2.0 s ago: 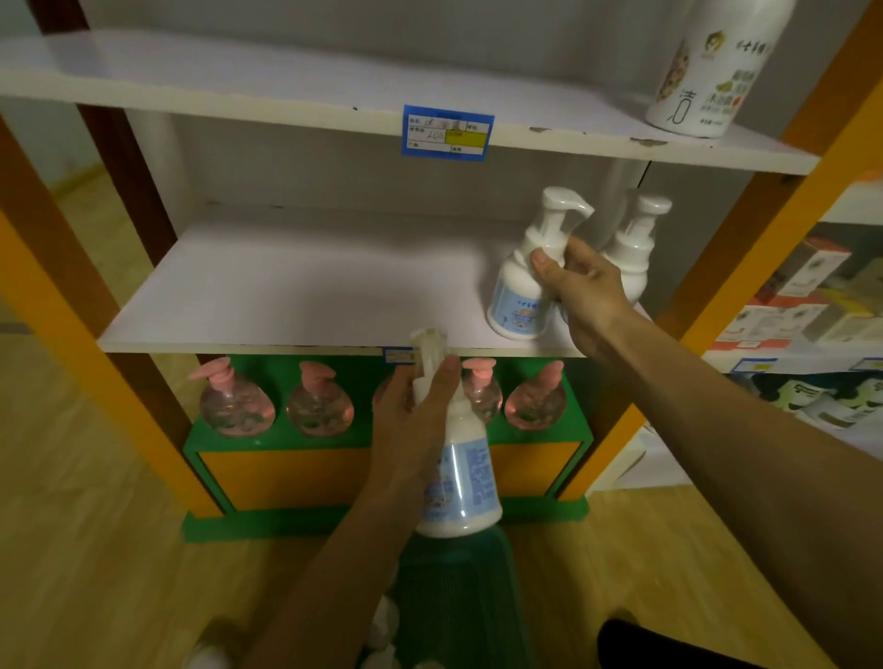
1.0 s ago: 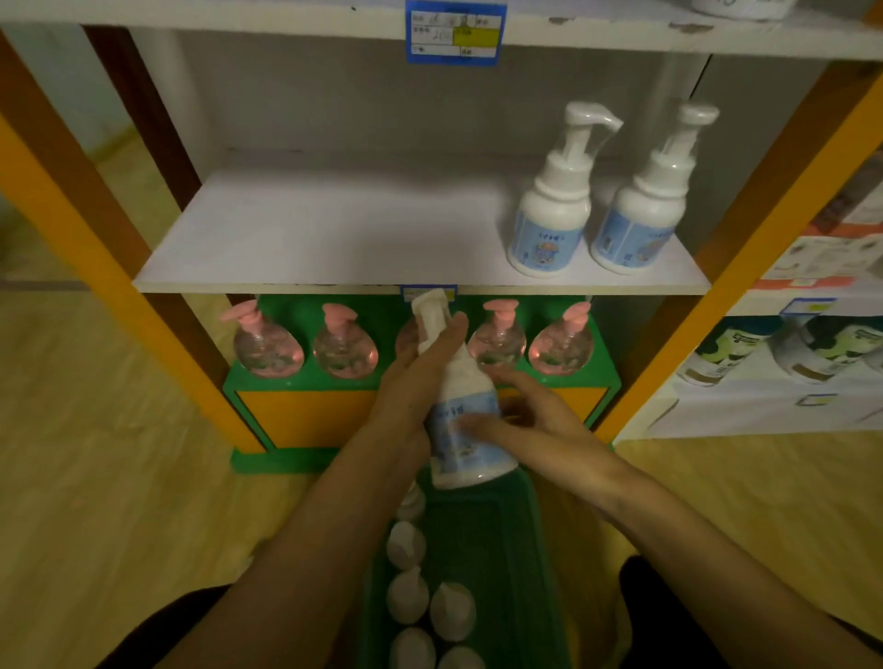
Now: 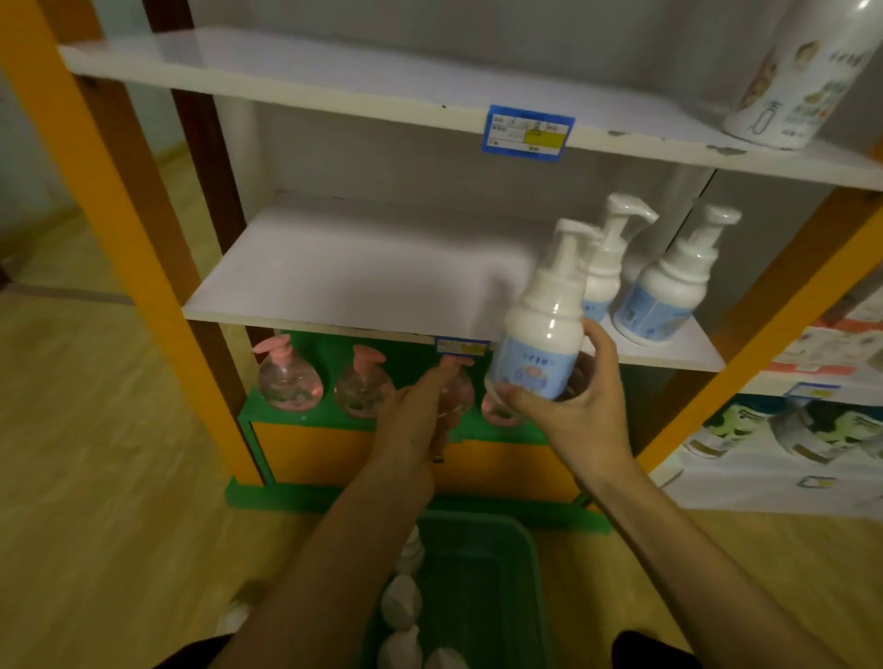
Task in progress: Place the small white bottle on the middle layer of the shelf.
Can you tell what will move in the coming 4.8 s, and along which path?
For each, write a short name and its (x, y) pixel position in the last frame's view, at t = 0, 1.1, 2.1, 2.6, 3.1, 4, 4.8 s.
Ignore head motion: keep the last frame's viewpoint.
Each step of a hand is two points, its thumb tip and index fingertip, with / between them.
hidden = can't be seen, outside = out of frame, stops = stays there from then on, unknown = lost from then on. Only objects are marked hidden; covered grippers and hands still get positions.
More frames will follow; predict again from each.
small white pump bottle with blue label: (544, 331) (489, 271) stops
small white pump bottle with blue label: (444, 661) (444, 661) outside (455, 663) (498, 612) (588, 528) (561, 528)
small white pump bottle with blue label: outside outside outside outside outside (431, 527) (456, 525)
left hand: (454, 362)/(442, 378) (433, 385)/(434, 393) outside outside outside (429, 390)/(437, 405) (452, 405)/(462, 425)
right hand: (500, 394)/(561, 322) (483, 324)/(543, 276) outside (463, 663)/(471, 643) (509, 596)/(515, 569) (616, 405)/(572, 435) (553, 418)/(541, 436)

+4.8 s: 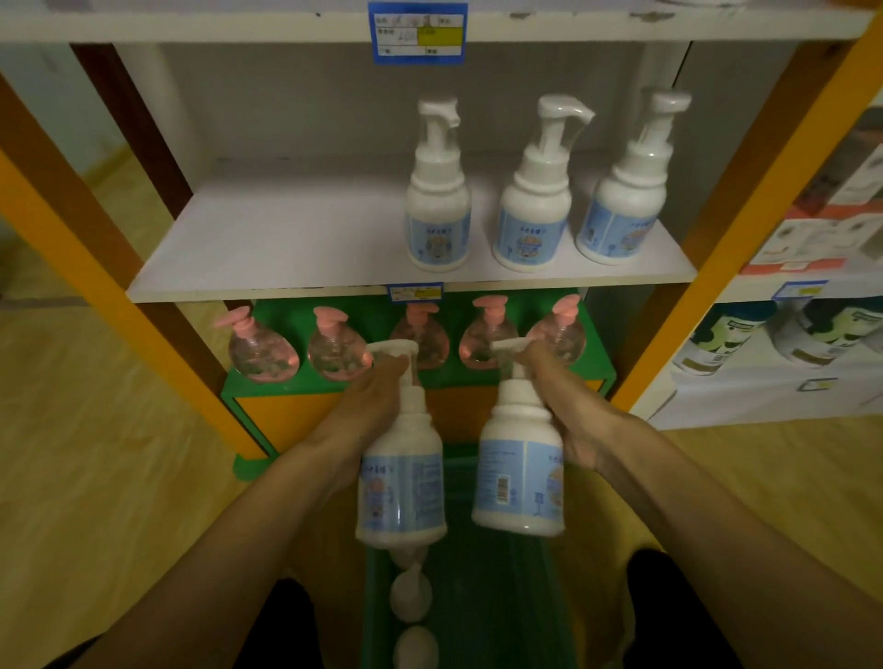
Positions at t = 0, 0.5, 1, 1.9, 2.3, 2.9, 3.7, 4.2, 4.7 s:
small white pump bottle with blue label: (520, 455) (509, 431) (494, 432) (315, 230) (311, 207) (306, 199) stops
small white pump bottle with blue label: (402, 463) (384, 441) (377, 433) (270, 405) (257, 395) (276, 390) (291, 364) (211, 256) (179, 221)
left hand: (404, 350)/(419, 369) (396, 334)/(394, 337) (372, 327)/(379, 348) (231, 292)/(250, 301) (225, 283)/(245, 304) (251, 271)/(278, 292) (279, 275)/(286, 281) (189, 318)/(195, 315) (151, 326)/(164, 322)
right hand: (509, 350)/(501, 370) (512, 339)/(491, 377) (496, 336)/(481, 368) (309, 156)/(319, 166) (293, 141)/(306, 141) (320, 277)/(326, 263) (285, 432)/(312, 354) (205, 326)/(240, 244) (166, 280)/(209, 212)

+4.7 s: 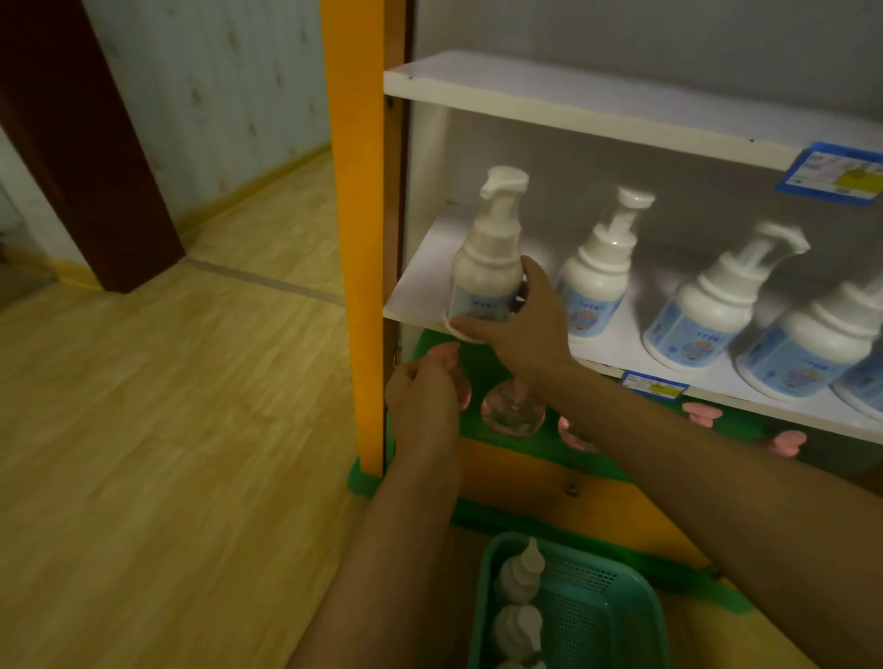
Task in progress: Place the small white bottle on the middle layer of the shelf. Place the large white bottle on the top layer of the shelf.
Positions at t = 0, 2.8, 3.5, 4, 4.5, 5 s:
small white pump bottle with blue label: (486, 269) (451, 265) stops
large white pump bottle: outside outside outside outside (849, 667) (812, 626)
large white pump bottle: hidden outside outside outside outside (660, 608)
left hand: (447, 358)/(452, 356) outside outside outside (702, 572)/(688, 563) (673, 456)/(675, 499)
right hand: (455, 316)/(502, 264) outside/(585, 643) outside/(527, 666) (646, 668)/(648, 657) outside/(833, 555) (810, 495)/(794, 505)

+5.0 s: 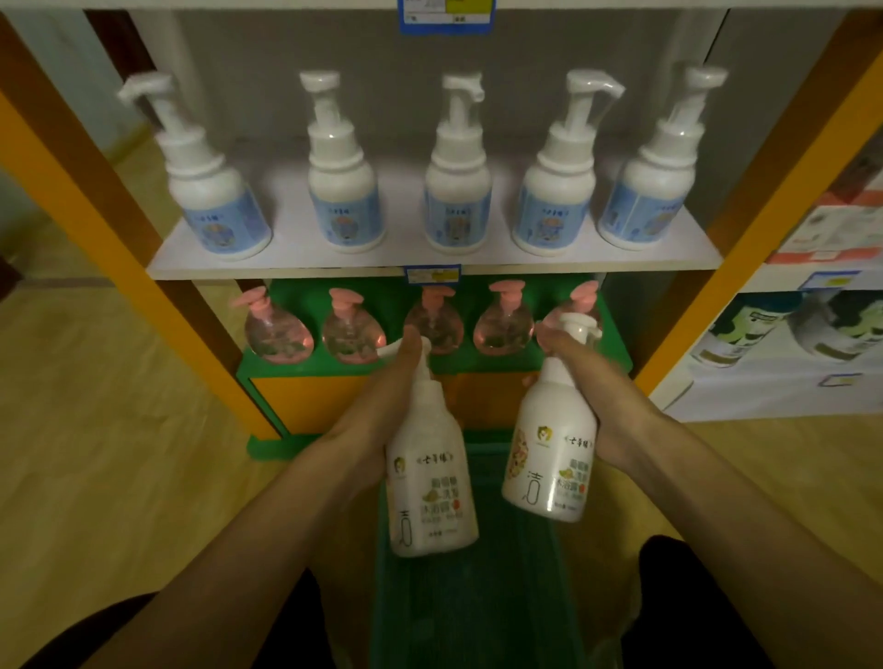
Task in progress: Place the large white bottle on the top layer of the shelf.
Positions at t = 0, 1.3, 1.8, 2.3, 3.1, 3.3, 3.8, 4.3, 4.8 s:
large white pump bottle: (552, 439) hidden (471, 392) (514, 95) outside outside outside outside outside
large white pump bottle: (428, 466) hidden (358, 410) (266, 276) (474, 25) (481, 58) (453, 62) (478, 83) outside

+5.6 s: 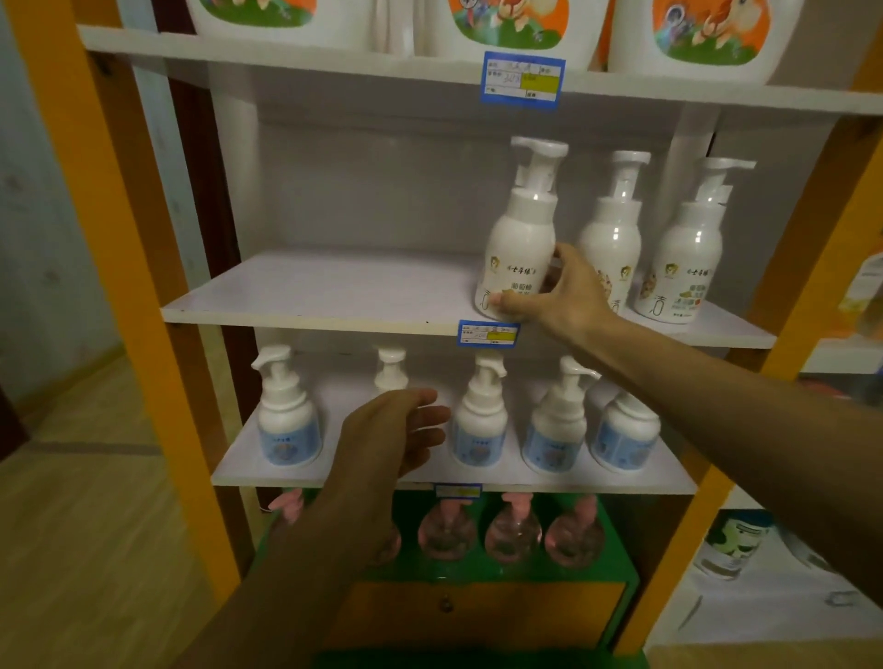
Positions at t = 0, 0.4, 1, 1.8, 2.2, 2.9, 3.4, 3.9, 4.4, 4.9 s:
large white pump bottle: outside outside outside outside outside outside (490, 660) (596, 652) (663, 618) (614, 602)
left hand: (421, 397)/(437, 398) (419, 421)/(432, 420) (421, 578)/(432, 582) outside outside outside outside (484, 625)/(489, 623) (508, 575)/(544, 596) (527, 583)/(533, 579)
right hand: (490, 299)/(530, 255) (492, 299)/(520, 262) (489, 525)/(483, 506) outside outside outside (484, 658)/(491, 627) (586, 555)/(559, 523) (639, 493)/(570, 531) (584, 524)/(546, 527)

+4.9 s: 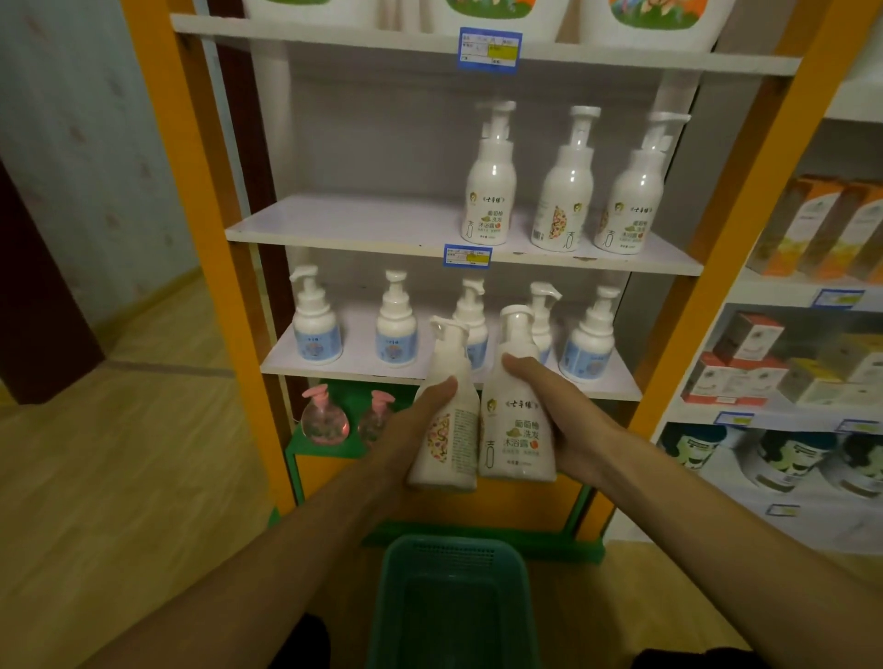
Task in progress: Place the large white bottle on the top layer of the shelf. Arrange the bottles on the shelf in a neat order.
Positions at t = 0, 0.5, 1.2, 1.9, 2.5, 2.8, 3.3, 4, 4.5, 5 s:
large white pump bottle: (517, 410) (472, 261) (415, 182) stops
large white pump bottle: (446, 417) (394, 296) (329, 247) (356, 251) (327, 224) (312, 196) (293, 168) stops
left hand: (459, 389)/(473, 404) (406, 270)/(421, 289) (333, 224)/(352, 236) (366, 228)/(370, 245) (311, 197)/(325, 211) (259, 258)/(274, 267) (257, 290)/(269, 294) (281, 274)/(292, 274) (259, 188)/(266, 177) (279, 212)/(279, 192)
right hand: (503, 364)/(486, 375) (470, 212)/(477, 226) (410, 147)/(416, 150) (368, 231)/(392, 206) (306, 296)/(348, 225) (287, 260)/(334, 205) (276, 224)/(322, 172) (303, 229)/(340, 187) (309, 221)/(329, 190) (300, 243)/(316, 203)

